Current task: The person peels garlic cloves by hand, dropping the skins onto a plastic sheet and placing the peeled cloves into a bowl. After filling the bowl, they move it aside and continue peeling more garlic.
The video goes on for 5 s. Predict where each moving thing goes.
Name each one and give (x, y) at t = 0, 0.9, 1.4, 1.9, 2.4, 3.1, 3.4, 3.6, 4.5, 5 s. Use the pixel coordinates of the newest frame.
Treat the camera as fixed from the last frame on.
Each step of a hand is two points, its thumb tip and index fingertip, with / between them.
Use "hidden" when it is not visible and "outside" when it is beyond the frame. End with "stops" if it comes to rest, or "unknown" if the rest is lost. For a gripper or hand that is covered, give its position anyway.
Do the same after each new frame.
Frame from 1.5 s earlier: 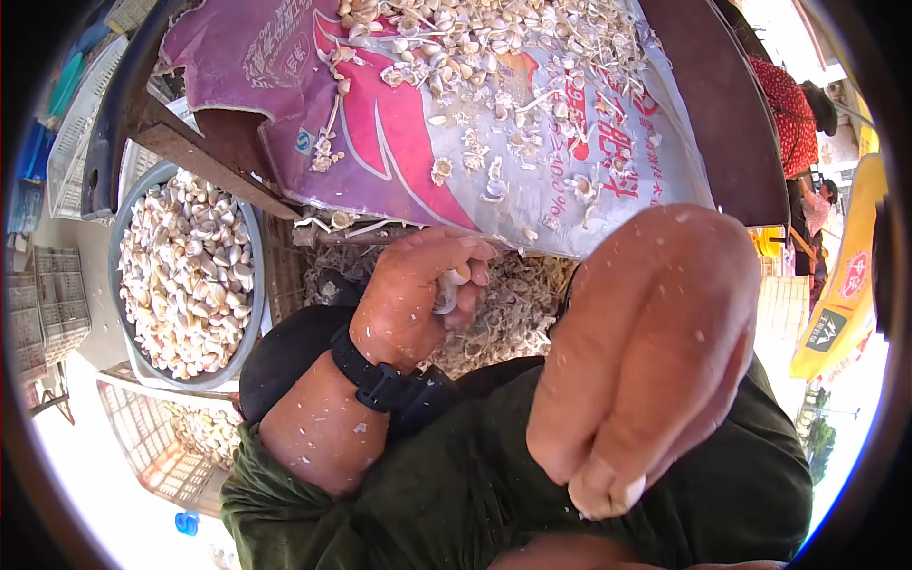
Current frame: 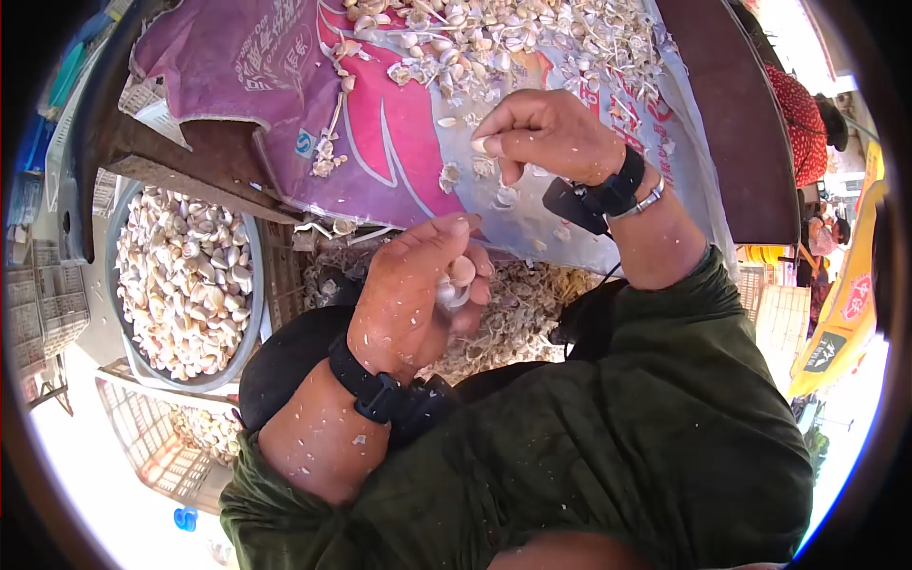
handful of garlic cloves: (452, 292) hidden hidden (438, 400) (438, 346) (450, 322) (432, 314) (425, 314) (439, 248) (441, 258)
plump garlic clove: hidden (504, 64) (503, 138) outside (582, 490) (516, 347) (455, 283) (445, 283) (448, 235) (453, 247)
left hand: (462, 228)/(480, 236) (554, 553)/(597, 542) outside (466, 333)/(496, 331) (464, 279)/(480, 307) (422, 228)/(498, 251) (434, 245)/(483, 273) (432, 239)/(476, 278) (450, 212)/(454, 200) (453, 215)/(466, 209)
right hand: (492, 146)/(486, 144) (494, 77)/(504, 61) (530, 132)/(498, 118) (671, 542)/(618, 567) unknown

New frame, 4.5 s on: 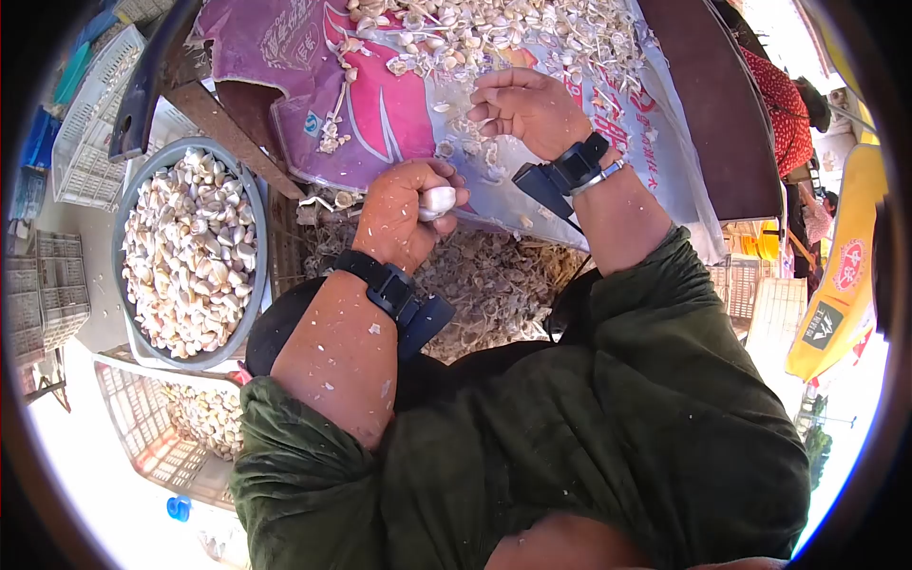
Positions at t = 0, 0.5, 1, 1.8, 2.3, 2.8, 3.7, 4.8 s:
handful of garlic cloves: (430, 211) (431, 214) (443, 220) (441, 228) (455, 259) (461, 259) (437, 249) hidden
plump garlic clove: (439, 199) (442, 204) (436, 205) (445, 215) (455, 244) (457, 247) (423, 236) hidden
slender garlic clove: hidden hidden hidden (473, 80) hidden hidden (462, 204) hidden
left hand: (440, 178)/(444, 169) (442, 176)/(453, 171) (448, 172)/(457, 176) (457, 179)/(471, 178) (471, 202)/(489, 228) (471, 202)/(499, 225) (425, 177)/(474, 194) (195, 246)/(292, 204)
right hand: (495, 90)/(479, 87) (453, 50)/(436, 45) (473, 76)/(472, 81) (474, 86)/(474, 80) (656, 413)/(629, 364) (716, 276)/(706, 284) (469, 104)/(473, 98) (692, 547)/outside

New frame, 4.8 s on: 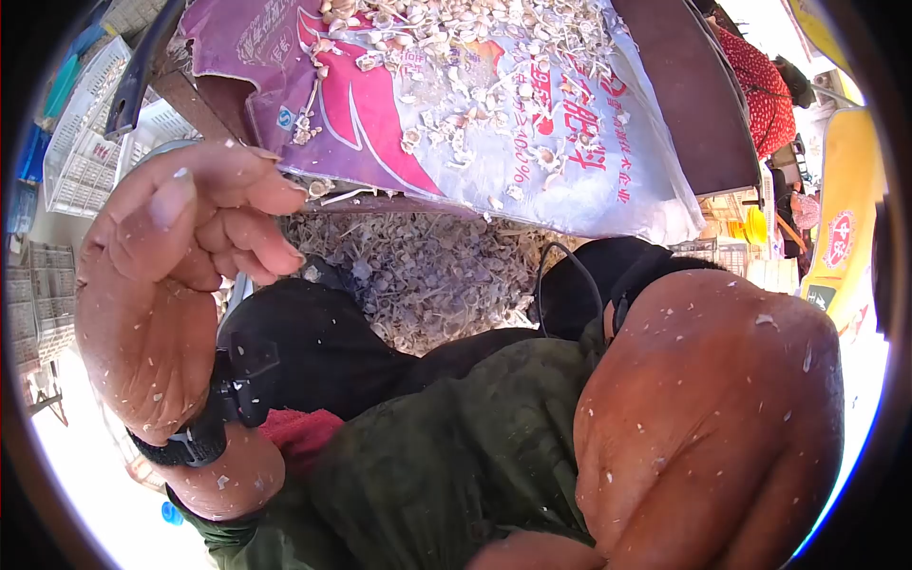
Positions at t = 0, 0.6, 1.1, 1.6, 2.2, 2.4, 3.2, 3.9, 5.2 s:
small pinkish garlic clove: hidden (419, 219) (414, 213) (412, 209) (409, 205) hidden hidden (397, 206) (380, 190)
left hand: (165, 176)/(247, 158) (422, 168)/(454, 201) (428, 163)/(446, 181) (456, 205)/(460, 200) (427, 177)/(432, 178) (433, 170)/(436, 175) (432, 191)/(447, 193) (411, 165)/(426, 165) (385, 142)/(417, 149)
right hand: (679, 513)/(658, 546) (482, 130)/(476, 122) (487, 133)/(479, 130) (471, 205)/(474, 199) (468, 107)/(461, 112) (470, 117)/(466, 113) (497, 184)/(479, 173) (437, 68)/(431, 64) (432, 42)/(426, 42)

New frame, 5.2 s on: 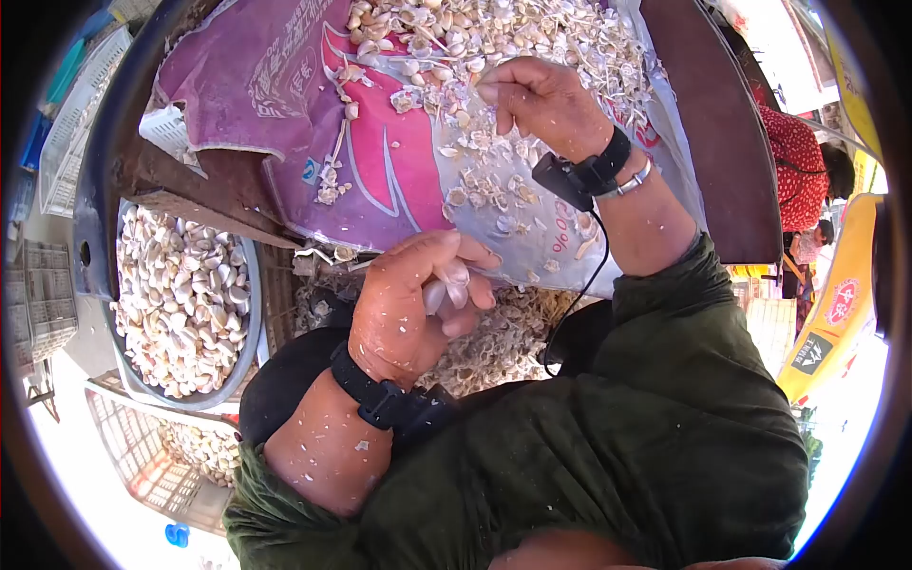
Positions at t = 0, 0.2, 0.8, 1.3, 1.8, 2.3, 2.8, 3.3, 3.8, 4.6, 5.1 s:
small pinkish garlic clove: (435, 295) (450, 298) hidden hidden (449, 322) hidden hidden hidden hidden hidden hidden
round white garlic clove: hidden hidden (621, 469) (534, 360) (478, 291) (482, 290) (492, 311) (494, 316) (496, 303) (501, 303) (499, 311)
large garlic clove: hidden hidden hidden hidden hidden hidden (663, 542) (554, 426) (472, 330) (481, 332) (479, 340)
left hand: (443, 239)/(477, 246) (463, 254)/(485, 254) (487, 269)/(502, 272) (488, 279)/(506, 284) (454, 251)/(506, 261) (478, 269)/(501, 269) (489, 286)/(510, 294) (489, 288)/(511, 298) (477, 275)/(511, 283) (495, 282)/(515, 284) (492, 288)/(514, 295)
right hand: (491, 97)/(481, 93) (478, 67)/(469, 58) (648, 456)/(606, 435) outside (551, 157)/(539, 147) (519, 82)/(520, 78) (676, 526)/(669, 543) (708, 556)/(690, 554) (518, 96)/(503, 87) (535, 124)/(509, 116) outside

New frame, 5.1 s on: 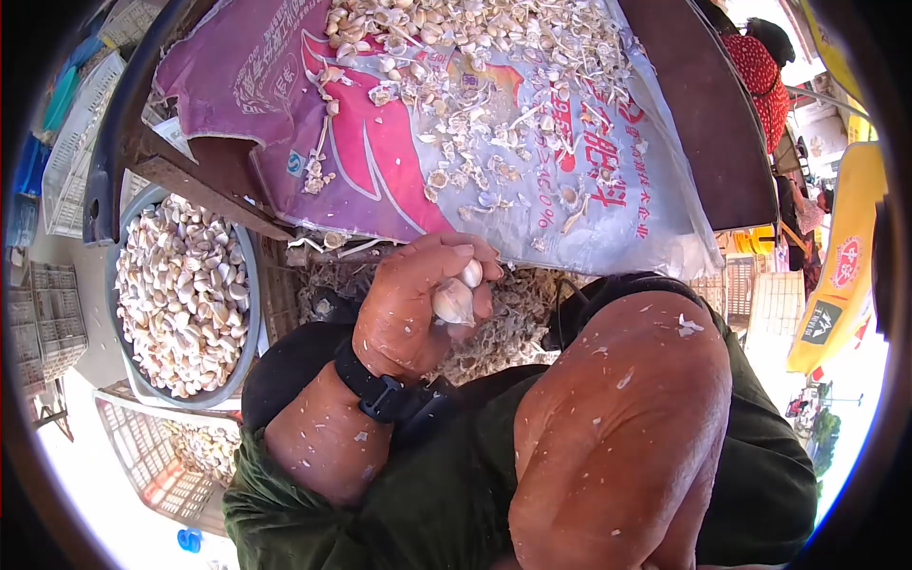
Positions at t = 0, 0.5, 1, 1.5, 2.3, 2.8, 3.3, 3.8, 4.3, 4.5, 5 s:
large garlic clove: (453, 302) (449, 308) (460, 312) (457, 305) (391, 362) hidden hidden hidden hidden hidden hidden
pale garlic clove: hidden hidden hidden (525, 288) (374, 315) hidden hidden hidden hidden hidden hidden
left hand: (461, 248)/(486, 256) (457, 251)/(484, 264) (467, 256)/(491, 261) (456, 239)/(486, 250) (322, 280)/(380, 280) (119, 335)/(148, 288) (128, 345)/(130, 334) (170, 306)/(161, 288) (135, 404)/(132, 390) (157, 423)/(135, 419) (192, 294)/(162, 265)
right hand: outside/(585, 568) outside/(623, 554) (621, 440)/(588, 393) (527, 321)/(520, 277) (387, 339)/(377, 310) (426, 376)/(407, 338) (476, 234)/(480, 232) (476, 205)/(483, 217) stops

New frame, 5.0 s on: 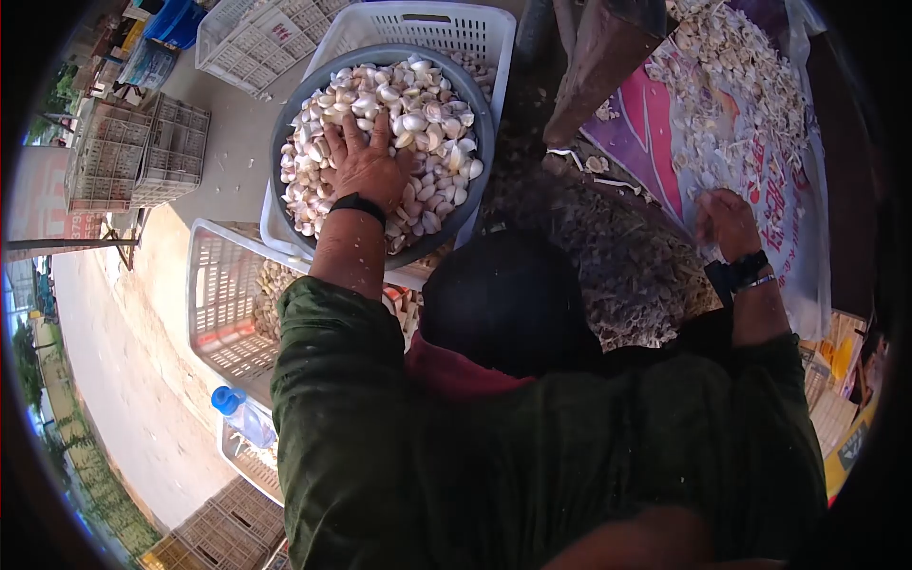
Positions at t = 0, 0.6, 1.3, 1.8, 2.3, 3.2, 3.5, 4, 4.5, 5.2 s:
white garlic clove: hidden hidden hidden hidden hidden hidden hidden (770, 182) (818, 253) hidden
left hand: (411, 154)/(385, 115) (398, 131)/(377, 93) (408, 141)/(403, 112) (422, 81)/(413, 76) (309, 181)/(307, 175) (382, 163)/(366, 134) (685, 203)/(669, 194) (753, 228)/(748, 233) (765, 221)/(754, 225) (755, 226)/(749, 234)
right hand: (706, 194)/(702, 204) (706, 197)/(702, 204) (708, 196)/(703, 204) (707, 195)/(704, 206) (710, 196)/(704, 205) (736, 211)/(727, 216) (745, 162)/(740, 155) (776, 181)/(765, 183) (825, 257)/(822, 239) unknown

